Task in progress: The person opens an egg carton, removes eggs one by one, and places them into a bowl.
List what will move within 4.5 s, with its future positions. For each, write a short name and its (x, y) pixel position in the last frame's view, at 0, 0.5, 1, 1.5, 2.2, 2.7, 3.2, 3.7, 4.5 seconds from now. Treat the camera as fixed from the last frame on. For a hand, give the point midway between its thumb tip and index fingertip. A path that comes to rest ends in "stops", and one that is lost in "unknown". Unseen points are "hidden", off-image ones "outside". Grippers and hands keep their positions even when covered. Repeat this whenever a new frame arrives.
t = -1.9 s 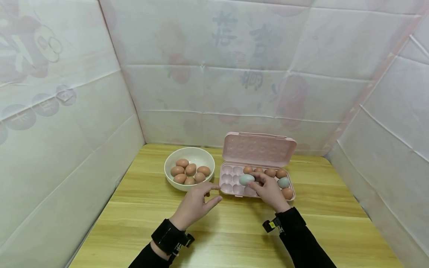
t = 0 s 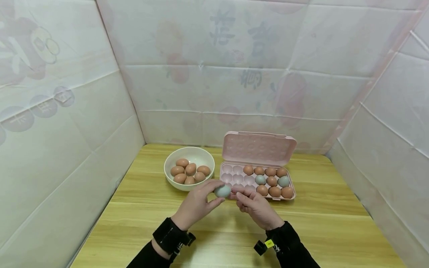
pale blue egg: (223, 191) (193, 173) (192, 171) (193, 172) (194, 171) (194, 172) (195, 173) (193, 173) (190, 173)
left hand: (221, 194) (193, 176) (190, 174) (191, 175) (192, 174) (193, 174) (192, 176) (197, 171) (209, 180)
right hand: (231, 194) (234, 194) (241, 194) (249, 180) (247, 167) (245, 166) (245, 171) (244, 169) (246, 174)

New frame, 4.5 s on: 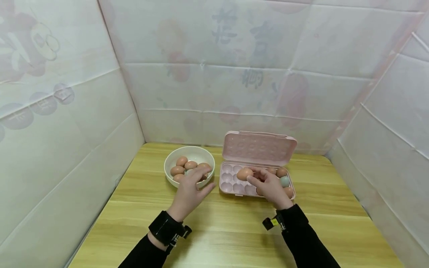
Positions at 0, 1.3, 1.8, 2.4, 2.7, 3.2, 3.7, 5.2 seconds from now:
brown egg: (245, 174) (230, 196) (208, 179) (193, 174) (195, 174) (197, 174) (199, 176) (199, 178)
left hand: (210, 179) (230, 199) (208, 181) (193, 177) (193, 178) (197, 176) (197, 176) (209, 194)
right hand: (246, 174) (232, 197) (236, 196) (249, 192) (257, 189) (262, 188) (261, 187) (260, 191)

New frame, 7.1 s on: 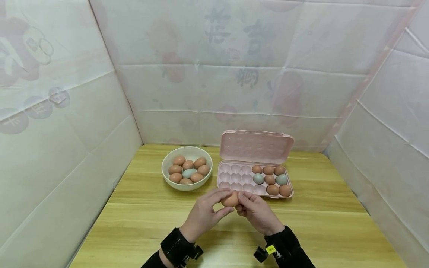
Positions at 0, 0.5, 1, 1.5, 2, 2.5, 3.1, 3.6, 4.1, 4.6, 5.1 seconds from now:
brown egg: (231, 199) (220, 192) (184, 173) stops
pale blue egg: (258, 179) (258, 179) (258, 179) (258, 179) (258, 179) (258, 179) (258, 179) (257, 177) (257, 177) (255, 174) (241, 177)
left hand: (229, 203) (218, 195) (182, 174) (182, 176) (181, 174) (181, 173) (189, 173) (211, 197) (219, 208) (220, 206) (220, 194)
right hand: (234, 199) (235, 192) (249, 186) (254, 183) (257, 180) (260, 177) (256, 176) (254, 178) (255, 177) (251, 175) (243, 176)

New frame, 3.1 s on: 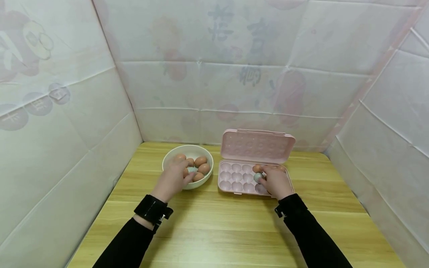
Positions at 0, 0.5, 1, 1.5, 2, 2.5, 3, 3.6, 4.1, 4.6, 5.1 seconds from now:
pale blue egg: (258, 177) (258, 177) (258, 177) (256, 174) (243, 177) (235, 190) (230, 195) (222, 185) (190, 160) hidden hidden
left hand: (190, 172) (212, 196) (220, 208) (221, 206) (222, 194) (228, 196) (229, 199) (219, 188) (189, 163) unknown
right hand: (257, 176) (255, 177) (255, 177) (252, 175) (245, 176) (237, 189) (232, 193) (233, 191) (245, 191) (253, 183) unknown

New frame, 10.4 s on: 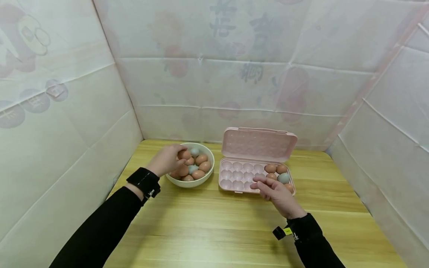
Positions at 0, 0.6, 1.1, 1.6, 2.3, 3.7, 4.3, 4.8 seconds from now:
brown egg: (273, 188) (273, 188) (273, 188) (273, 188) (273, 188) (273, 188) (264, 182) (250, 184)
right hand: (253, 184) (265, 182) (270, 181) (271, 181) (269, 186) (272, 186) (266, 180) (254, 182)

